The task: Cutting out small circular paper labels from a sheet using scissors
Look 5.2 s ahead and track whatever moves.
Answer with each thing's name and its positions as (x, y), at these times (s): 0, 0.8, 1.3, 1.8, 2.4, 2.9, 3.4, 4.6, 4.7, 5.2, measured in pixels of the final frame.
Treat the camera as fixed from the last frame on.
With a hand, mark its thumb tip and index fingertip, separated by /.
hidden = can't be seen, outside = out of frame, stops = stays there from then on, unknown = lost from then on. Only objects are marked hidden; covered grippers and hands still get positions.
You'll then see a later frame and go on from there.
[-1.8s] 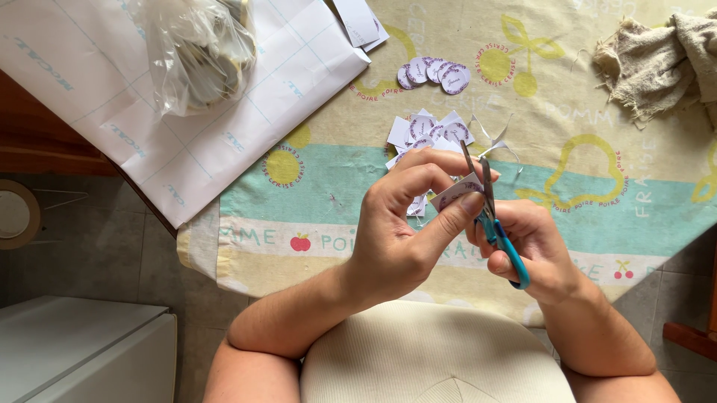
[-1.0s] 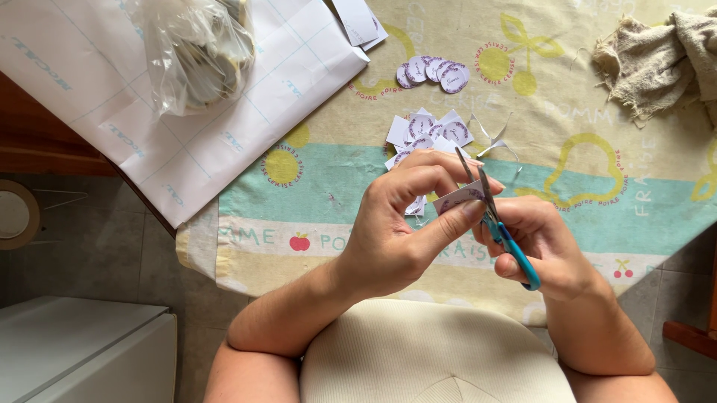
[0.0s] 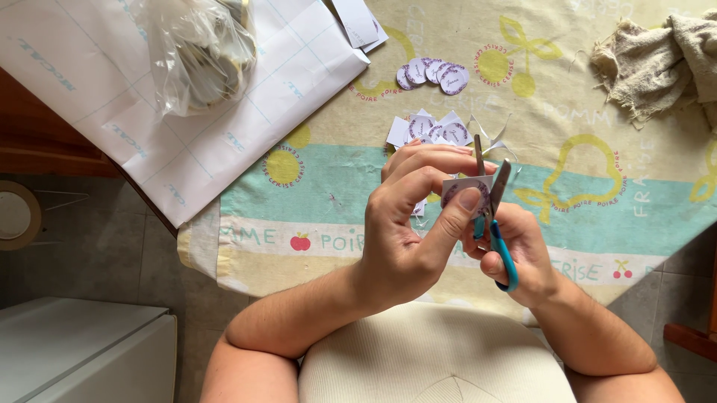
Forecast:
left hand: (468, 190)/(469, 206) (473, 195)/(461, 223) (473, 199)/(456, 223) (475, 205)/(460, 228) (474, 202)/(475, 225) (477, 203)/(476, 225) (481, 209)/(473, 231) (472, 205)/(470, 227) (470, 207)/(469, 230) (476, 208)/(475, 233)
right hand: (489, 258)/(477, 249) (495, 262)/(489, 252) (498, 264)/(490, 254) (502, 270)/(493, 255) (493, 266)/(474, 248) (501, 268)/(485, 249) (500, 271)/(484, 247) (495, 270)/(487, 255) (494, 269)/(486, 258) (503, 272)/(485, 257)

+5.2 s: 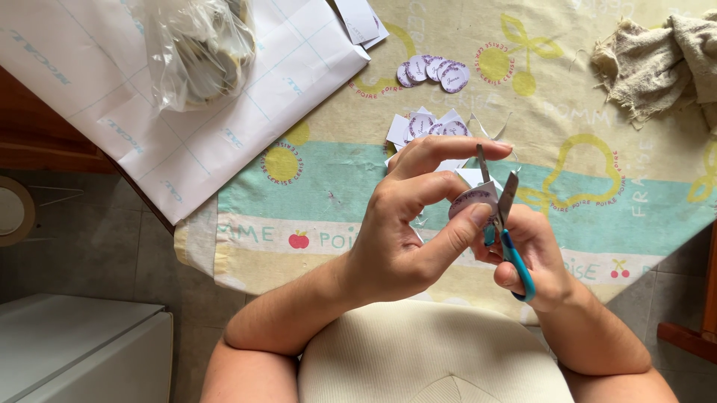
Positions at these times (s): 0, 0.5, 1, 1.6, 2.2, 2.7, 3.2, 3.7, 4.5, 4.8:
left hand: (479, 206)/(478, 231) (494, 219)/(481, 226) (482, 205)/(481, 221) (484, 210)/(480, 233) (479, 199)/(473, 222) (479, 203)/(476, 229) (485, 212)/(476, 235) stops
right hand: (505, 271)/(486, 255) (508, 267)/(490, 258) (499, 264)/(478, 246) (505, 266)/(474, 239) (497, 264)/(480, 256) (502, 265)/(480, 243) (504, 271)/(465, 226) (502, 270)/(496, 260) (497, 271)/(492, 259) (501, 276)/(477, 254)

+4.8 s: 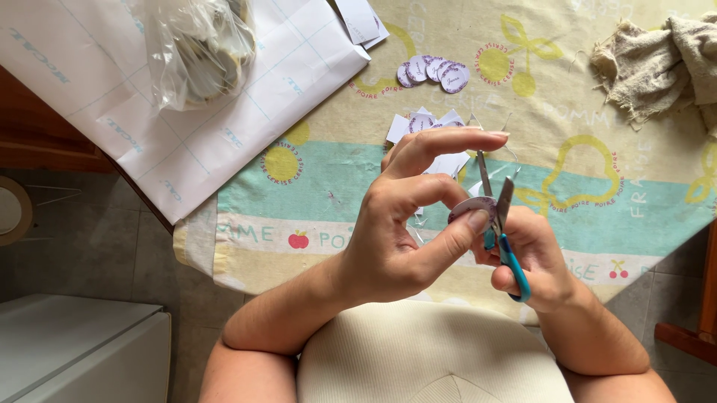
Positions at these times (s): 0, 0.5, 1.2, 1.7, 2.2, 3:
left hand: (483, 212)/(474, 245) (481, 206)/(475, 221) (480, 205)/(479, 226) (478, 204)/(477, 233) (473, 200)/(472, 226) (471, 201)/(465, 221)
right hand: (502, 277)/(478, 255) (492, 272)/(463, 242) (497, 276)/(483, 261) (498, 277)/(491, 266) (496, 276)/(491, 268) (494, 281)/(499, 270)

